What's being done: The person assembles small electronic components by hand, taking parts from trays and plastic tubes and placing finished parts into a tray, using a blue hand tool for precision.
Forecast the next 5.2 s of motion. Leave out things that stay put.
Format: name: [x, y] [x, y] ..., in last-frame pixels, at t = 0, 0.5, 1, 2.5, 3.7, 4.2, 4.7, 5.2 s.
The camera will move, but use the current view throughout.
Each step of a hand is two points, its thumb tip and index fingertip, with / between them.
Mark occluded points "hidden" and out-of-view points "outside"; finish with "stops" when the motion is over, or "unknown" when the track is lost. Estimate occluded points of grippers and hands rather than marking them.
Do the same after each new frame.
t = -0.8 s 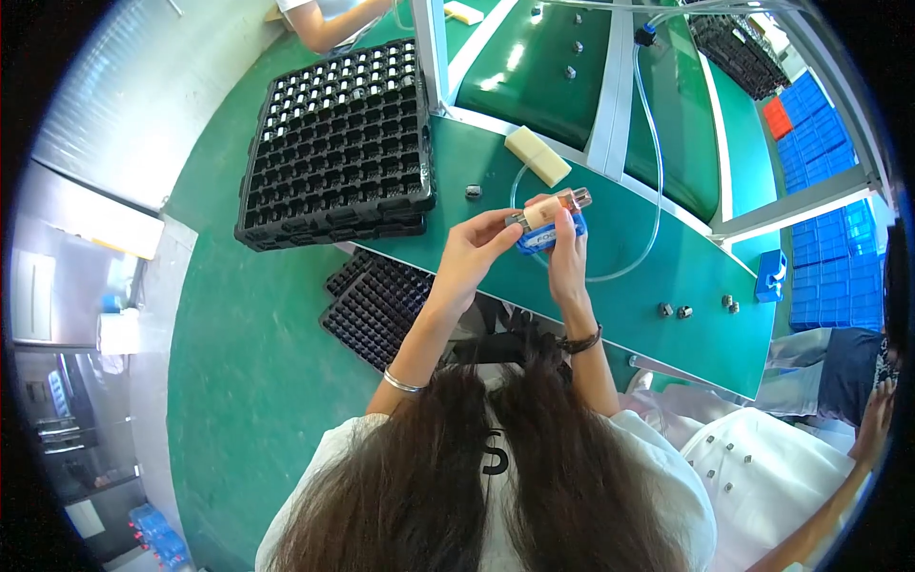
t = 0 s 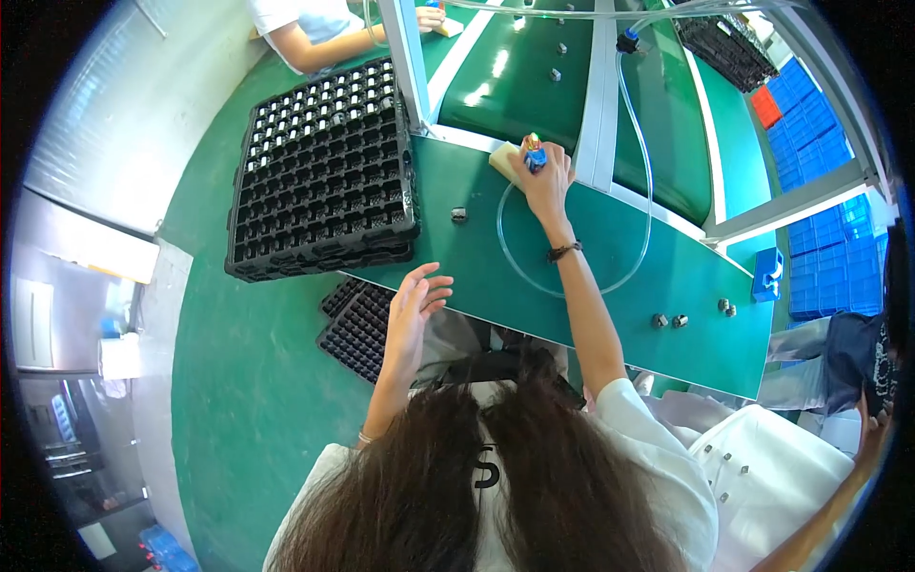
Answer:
blue and beige hand tool: [535, 154] [529, 158] [543, 119] [546, 207] [537, 223] [541, 156] [541, 162] [536, 155]
small metal component: hidden hidden hidden [460, 226] [502, 228] hidden hidden hidden
left hand: [422, 281]/[436, 267] [382, 288]/[394, 274] [262, 183]/[256, 177] [448, 216]/[469, 205] [477, 238]/[483, 232] [440, 265]/[463, 259] [411, 285]/[427, 279] [342, 252]/[357, 246]
right hand: [513, 161]/[538, 148] [513, 178]/[547, 151] [520, 119]/[534, 115] [570, 188]/[545, 186] [535, 208]/[527, 206] [518, 166]/[547, 148] [518, 173]/[549, 148] [524, 164]/[544, 163]

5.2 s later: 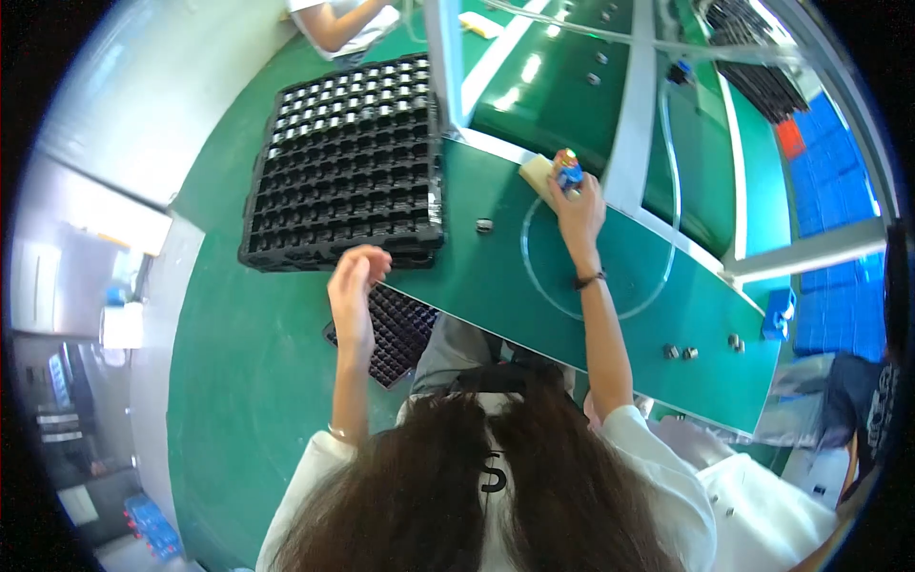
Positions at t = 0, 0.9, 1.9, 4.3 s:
blue and beige hand tool: [569, 173] [600, 98] [571, 187] [583, 172]
left hand: [364, 256]/[379, 251] [264, 147]/[264, 147] [330, 144]/[355, 137] unknown
right hand: [555, 181]/[576, 182] [587, 96]/[599, 93] [572, 175]/[570, 169] [562, 172]/[575, 177]

